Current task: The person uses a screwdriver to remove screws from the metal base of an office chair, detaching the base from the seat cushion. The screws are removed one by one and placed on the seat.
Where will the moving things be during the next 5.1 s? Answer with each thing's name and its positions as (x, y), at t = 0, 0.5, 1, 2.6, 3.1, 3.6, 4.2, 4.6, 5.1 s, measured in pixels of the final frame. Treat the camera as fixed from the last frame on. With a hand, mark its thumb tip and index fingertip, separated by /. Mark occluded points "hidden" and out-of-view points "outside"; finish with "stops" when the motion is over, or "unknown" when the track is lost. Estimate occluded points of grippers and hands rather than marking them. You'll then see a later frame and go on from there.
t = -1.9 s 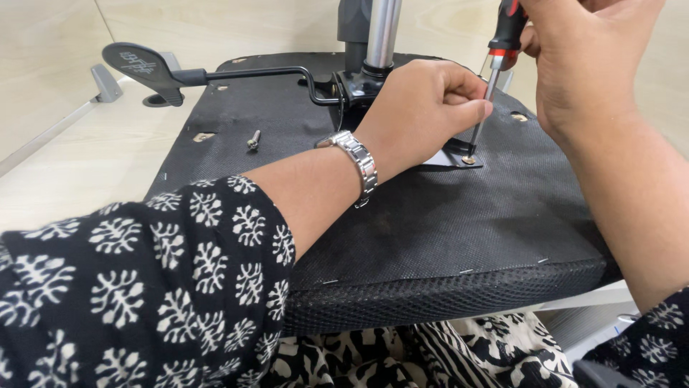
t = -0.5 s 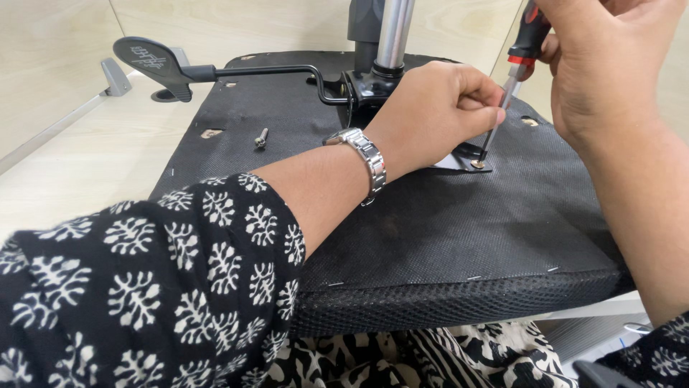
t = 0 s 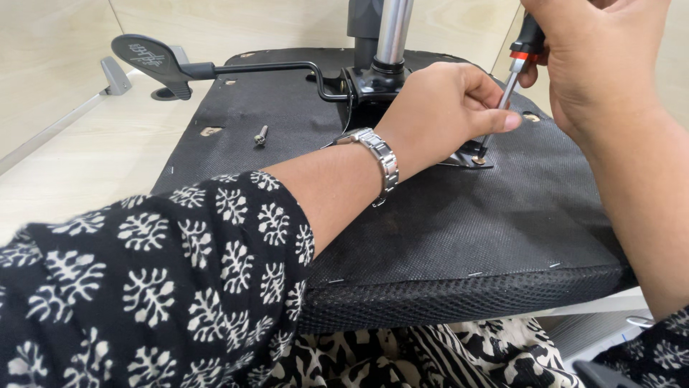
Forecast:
red and black screwdriver: (518, 63) (521, 68) (534, 67) (526, 68) (527, 72) (511, 59) (517, 62) (519, 67) (522, 59)
left hand: (512, 122)/(495, 106) (516, 115)/(508, 113) (526, 115)/(510, 120) (517, 127)/(519, 124) (518, 127)/(516, 128) (516, 109)/(519, 110) (524, 112)/(529, 110) (528, 121)/(521, 124) (527, 98)/(523, 101)
right hand: outside/(535, 5) outside/(541, 31) outside/(581, 18) unknown

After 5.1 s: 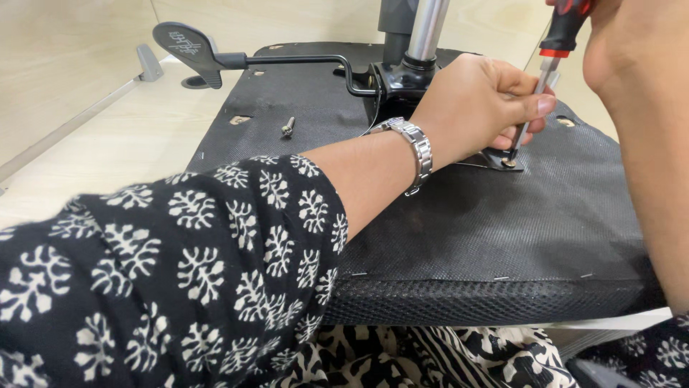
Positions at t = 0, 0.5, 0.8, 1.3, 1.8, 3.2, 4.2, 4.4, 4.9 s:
left hand: (555, 100)/(550, 103) (540, 102)/(541, 98) (543, 105)/(542, 102) (558, 115)/(518, 112) (546, 111)/(540, 114) (551, 96)/(542, 101) (554, 101)/(547, 101) (557, 114)/(518, 109) (558, 108)/(538, 111)

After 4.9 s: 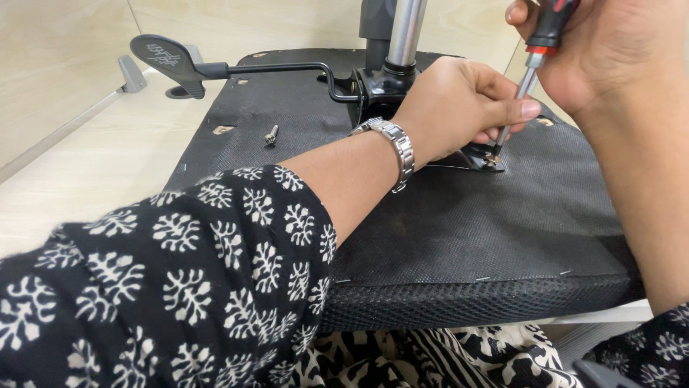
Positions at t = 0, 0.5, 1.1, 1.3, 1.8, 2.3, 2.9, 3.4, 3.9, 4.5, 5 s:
red and black screwdriver: (536, 58) (531, 56) (533, 53) (528, 54) (527, 54) (527, 56) (533, 53) (535, 54) (536, 53) (531, 48) (562, 45)
left hand: (538, 108)/(520, 110) (525, 98)/(533, 103) (540, 114)/(498, 111) (541, 114)/(502, 106) (543, 112)/(508, 118) (543, 102)/(518, 112) (549, 117)/(500, 112) (530, 105)/(530, 112) (544, 118)/(498, 117) (538, 110)/(511, 114) (515, 169)/(505, 129)

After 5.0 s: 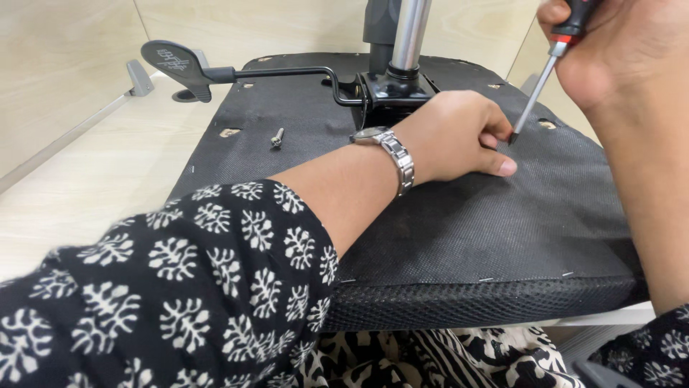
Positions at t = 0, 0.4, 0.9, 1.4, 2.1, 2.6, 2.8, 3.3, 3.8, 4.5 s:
red and black screwdriver: (560, 46) (570, 50) (559, 60) (548, 69) (549, 71) stops
left hand: (514, 170)/(503, 130) (512, 171)/(493, 159) (509, 170)/(511, 150) (519, 161)/(484, 138) (518, 161)/(487, 140) (525, 135)/(492, 132) (499, 166)/(503, 154) (524, 151)/(482, 152) (505, 162)/(505, 152) (525, 171)/(473, 148)
right hand: outside outside outside outside/(567, 3) outside/(565, 5) outside outside stops

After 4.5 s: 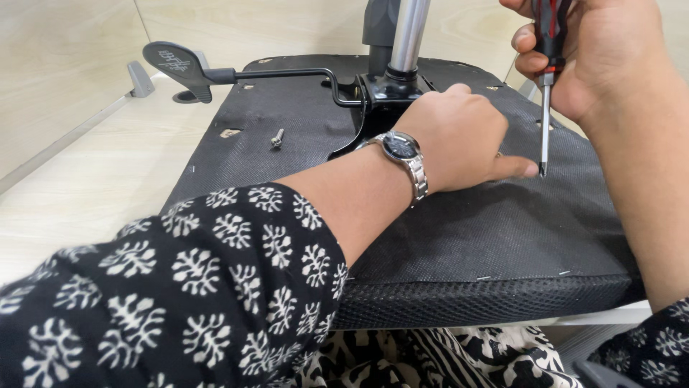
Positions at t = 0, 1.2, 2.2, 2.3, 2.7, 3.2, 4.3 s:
red and black screwdriver: (548, 77) (546, 71) (546, 76) (546, 77) (544, 76) (533, 101) (560, 24)
left hand: (522, 173)/(470, 150) (467, 125)/(449, 126) (293, 129)/(283, 124) (288, 120)/(287, 121) (296, 139)/(294, 127) (303, 145)/(291, 120) (277, 132)/(285, 119)
right hand: outside outside outside outside outside (492, 23)/(492, 38) outside

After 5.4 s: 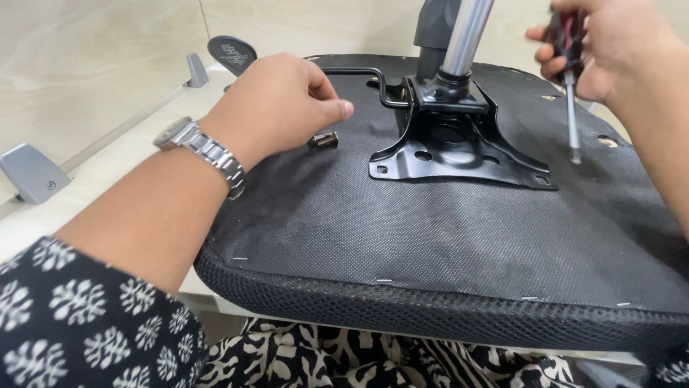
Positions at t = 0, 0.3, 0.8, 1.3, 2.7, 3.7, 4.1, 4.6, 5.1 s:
red and black screwdriver: (570, 73) (564, 110) (555, 128) (556, 108) (489, 86) (547, 106) (547, 112) (504, 102) (500, 99)
black office chair seat with metal base: (447, 189) (447, 189) (447, 189) (447, 189) (416, 175) (407, 174) (388, 167) (369, 173) (376, 168)
left hand: (342, 113)/(323, 114) (304, 133)/(293, 125) (334, 150)/(318, 151) (346, 157)/(317, 172) (381, 310)/(342, 244) (401, 193)/(379, 222) (358, 183)/(332, 215) (273, 172)/(250, 200) (265, 151)/(234, 179)
right hand: outside/(561, 18) (504, 67)/(516, 73) (493, 96)/(496, 101) (506, 67)/(501, 62) (446, 6)/(448, 26) (485, 90)/(494, 91) (479, 94)/(486, 99) (460, 84)/(476, 82) (459, 75)/(463, 89)

